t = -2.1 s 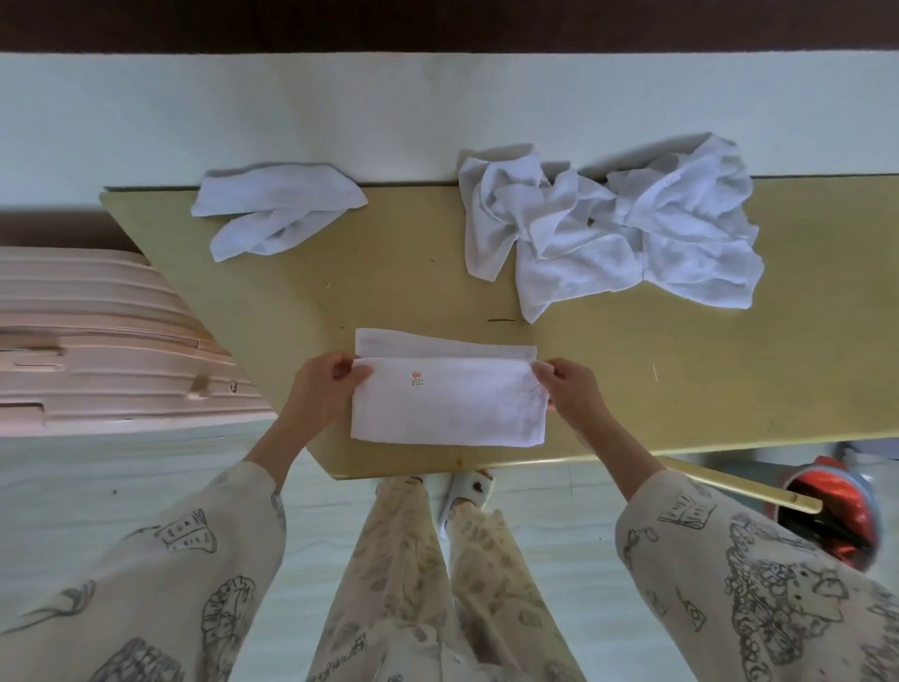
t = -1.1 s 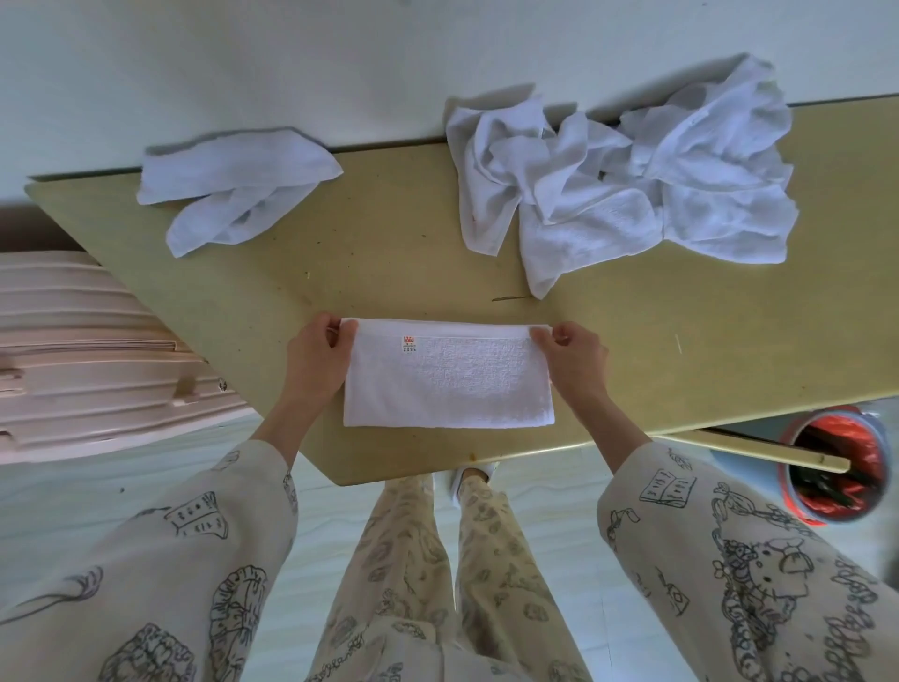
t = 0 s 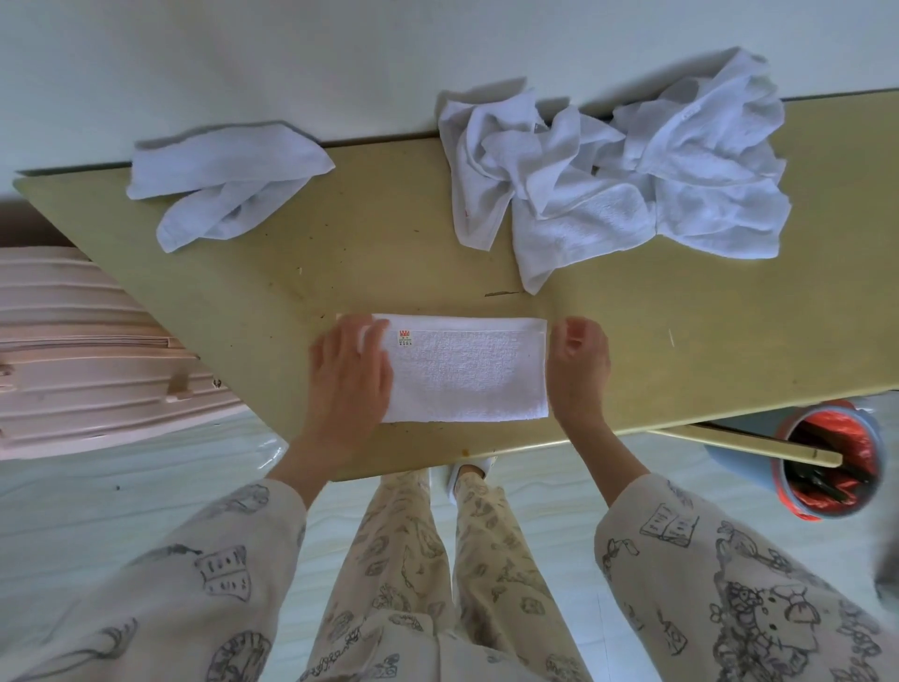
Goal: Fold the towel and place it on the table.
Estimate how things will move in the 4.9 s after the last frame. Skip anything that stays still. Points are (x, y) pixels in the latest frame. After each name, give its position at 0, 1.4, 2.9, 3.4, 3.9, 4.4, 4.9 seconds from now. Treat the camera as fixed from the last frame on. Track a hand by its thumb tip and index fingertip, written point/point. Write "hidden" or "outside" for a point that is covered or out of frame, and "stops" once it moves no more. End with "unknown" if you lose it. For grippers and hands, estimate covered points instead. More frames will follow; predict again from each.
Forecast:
white towel with small label: (447, 368) (444, 369) (494, 372) (495, 372) (493, 375) (492, 379) (491, 400)
left hand: (377, 351)/(378, 328) (371, 378)/(329, 387) (527, 361)/(522, 354) (483, 400)/(475, 369) (478, 406)/(477, 379) (462, 423)/(469, 383) (476, 390)/(463, 398)
right hand: (559, 326)/(560, 323) (428, 390)/(426, 345) (541, 359)/(535, 390) (533, 354)/(527, 356) (543, 393)/(539, 389) (543, 401)/(541, 398) (543, 371)/(525, 364)

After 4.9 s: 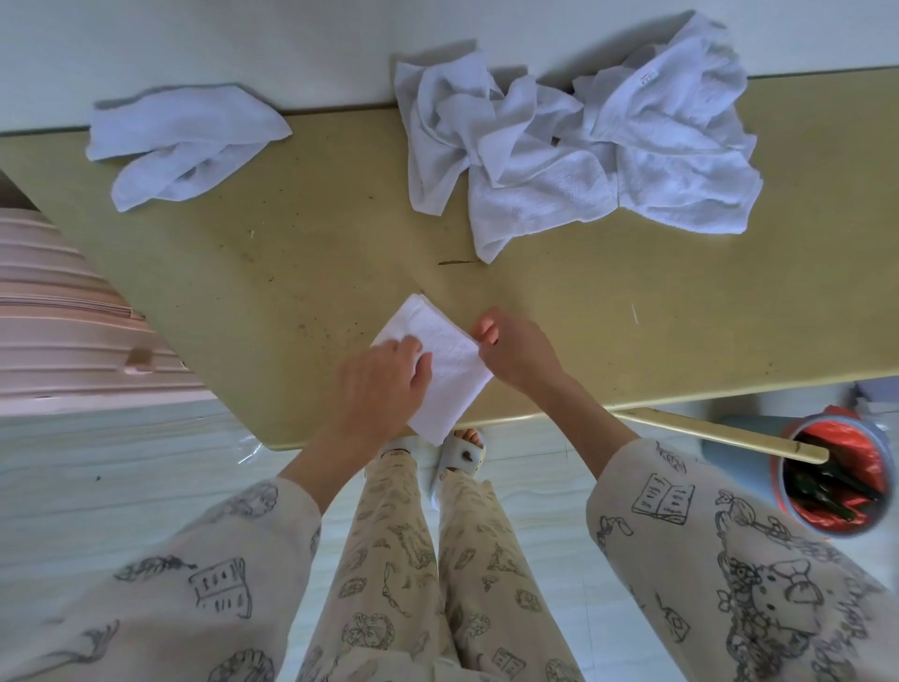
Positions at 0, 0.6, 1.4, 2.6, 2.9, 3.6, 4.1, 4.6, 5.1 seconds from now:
white towel with small label: (438, 368) (428, 383) (429, 384) (398, 313) (393, 320) (342, 378) outside hidden hidden
left hand: (419, 355)/(408, 365) (409, 332)/(405, 324) (397, 321)/(396, 311) (389, 324)/(393, 290) (332, 348)/(346, 321) (263, 390)/(257, 358) outside outside unknown
right hand: (493, 341)/(477, 335) (496, 351)/(491, 341) (498, 342)/(502, 327) (430, 310)/(449, 286) (405, 291)/(417, 266) (368, 328)/(377, 321) outside outside unknown

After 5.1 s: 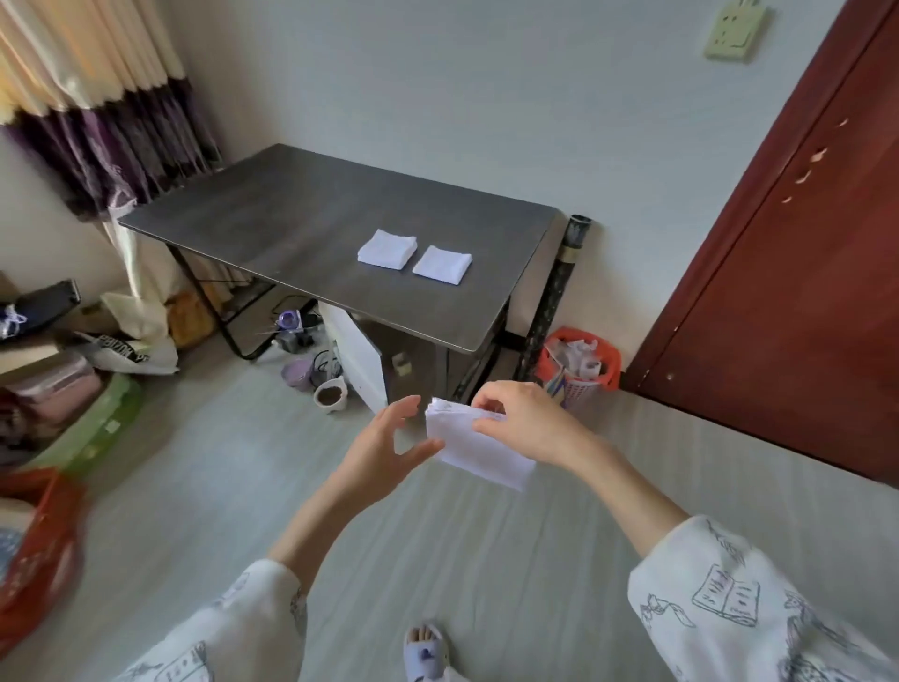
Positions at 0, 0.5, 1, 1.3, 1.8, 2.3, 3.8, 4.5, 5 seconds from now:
white towel with small label: (478, 446) (371, 242) (380, 179) (417, 195) (437, 219) (440, 227) (423, 233) hidden hidden
left hand: (438, 440)/(420, 395) (373, 255)/(365, 283) (397, 194)/(392, 209) (421, 205)/(424, 226) (432, 231)/(435, 242) (435, 238)/(433, 248) (469, 391)/(478, 397) outside unknown
right hand: (474, 417)/(472, 415) (391, 264)/(391, 265) (415, 227)/(420, 234) (443, 232)/(440, 245) (466, 253)/(462, 263) (469, 256)/(467, 266) (487, 440)/(493, 447) outside unknown

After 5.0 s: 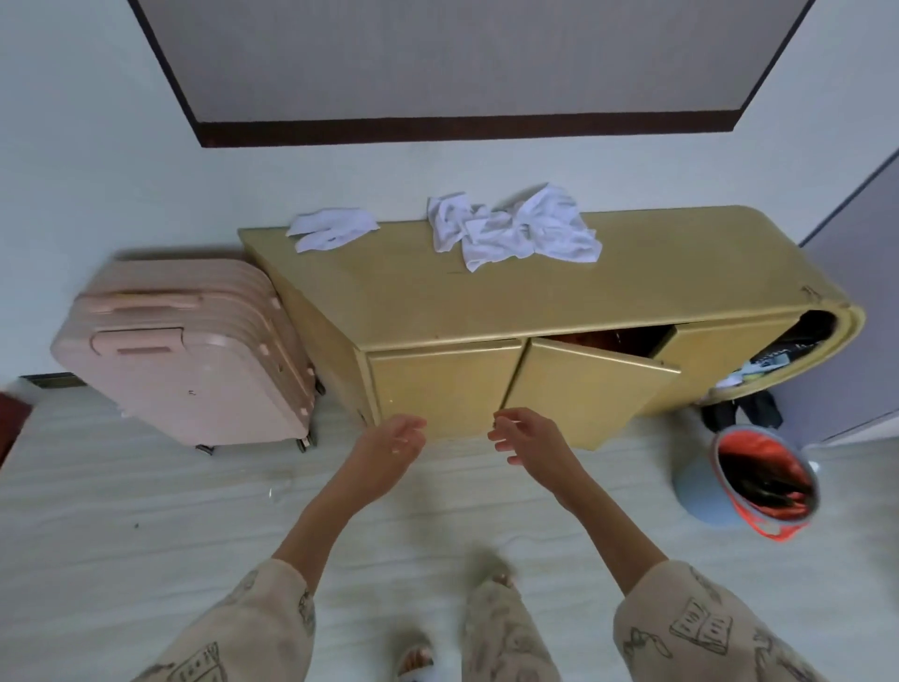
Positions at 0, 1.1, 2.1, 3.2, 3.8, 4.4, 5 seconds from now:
white towel: (493, 239) (498, 228) (450, 198) (435, 285) (435, 298) stops
left hand: (421, 434)/(425, 422) (481, 255)/(475, 258) (407, 178)/(411, 181) (386, 293)/(386, 297) (383, 286)/(383, 291) stops
right hand: (499, 419)/(490, 418) (511, 295)/(512, 266) (494, 195)/(497, 201) (484, 285)/(490, 296) (480, 279)/(481, 285) stops

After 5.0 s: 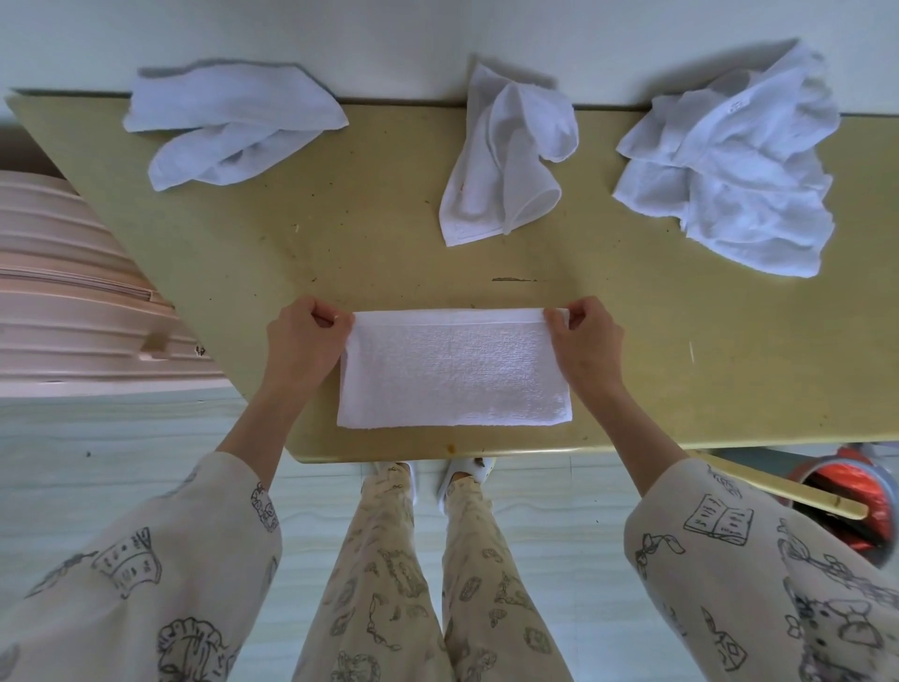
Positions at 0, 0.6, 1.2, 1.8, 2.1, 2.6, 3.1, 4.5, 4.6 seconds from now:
white towel: (454, 368) (453, 367) (453, 365) (454, 365) (456, 366) (457, 369) (457, 366) (516, 356) (527, 361)
left hand: (343, 310)/(340, 315) (327, 312)/(323, 302) (414, 373)/(401, 324) (391, 358)/(388, 320) (378, 337)/(358, 298) (376, 351)/(348, 328) (365, 321)/(345, 346) (551, 335)/(551, 330) (519, 330)/(524, 321)
right hand: (559, 306)/(559, 317) (568, 308)/(573, 289) (468, 372)/(487, 316) (471, 373)/(492, 314) (471, 371)/(493, 314) (472, 371)/(492, 313) (471, 371)/(492, 315) (571, 357)/(558, 383) (559, 356)/(550, 372)

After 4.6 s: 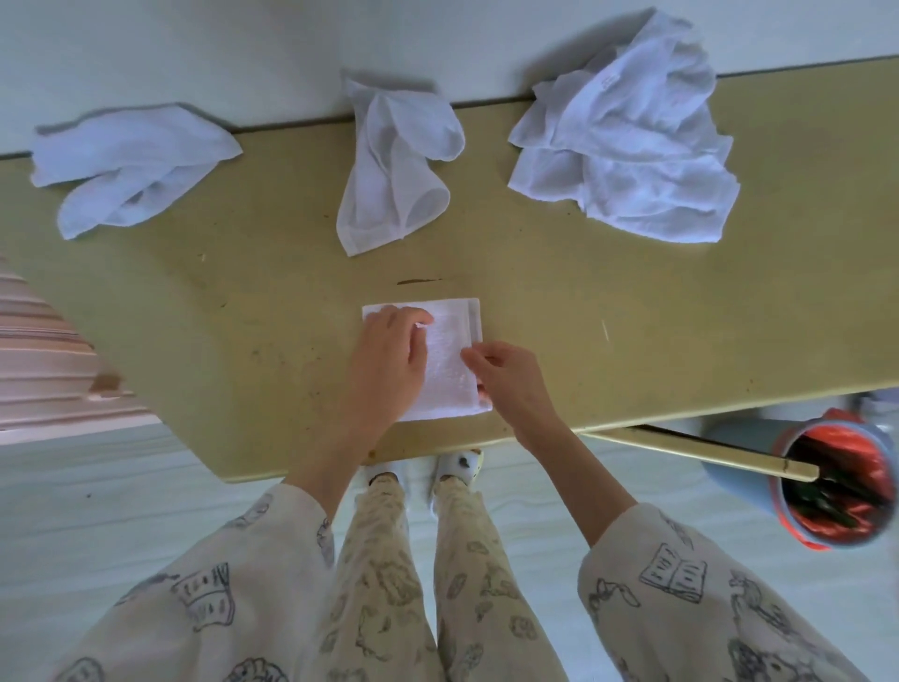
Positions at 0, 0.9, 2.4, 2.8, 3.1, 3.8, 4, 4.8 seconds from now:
white towel: (433, 359) (425, 394) (439, 382) (429, 351) (429, 350) (415, 351) (415, 351) (411, 384)
left hand: (417, 329)/(426, 320) (418, 338)/(413, 322) (438, 370)/(448, 331) (430, 340)/(437, 296) (429, 337)/(436, 294) (394, 331)/(401, 299) (370, 304)/(379, 284) (334, 336)/(349, 316)
right hand: (462, 351)/(463, 367) (483, 352)/(477, 348) (470, 396)/(469, 356) (444, 348)/(460, 315) (443, 357)/(465, 314) (434, 344)/(457, 302) (443, 334)/(465, 293) (412, 350)/(424, 318)

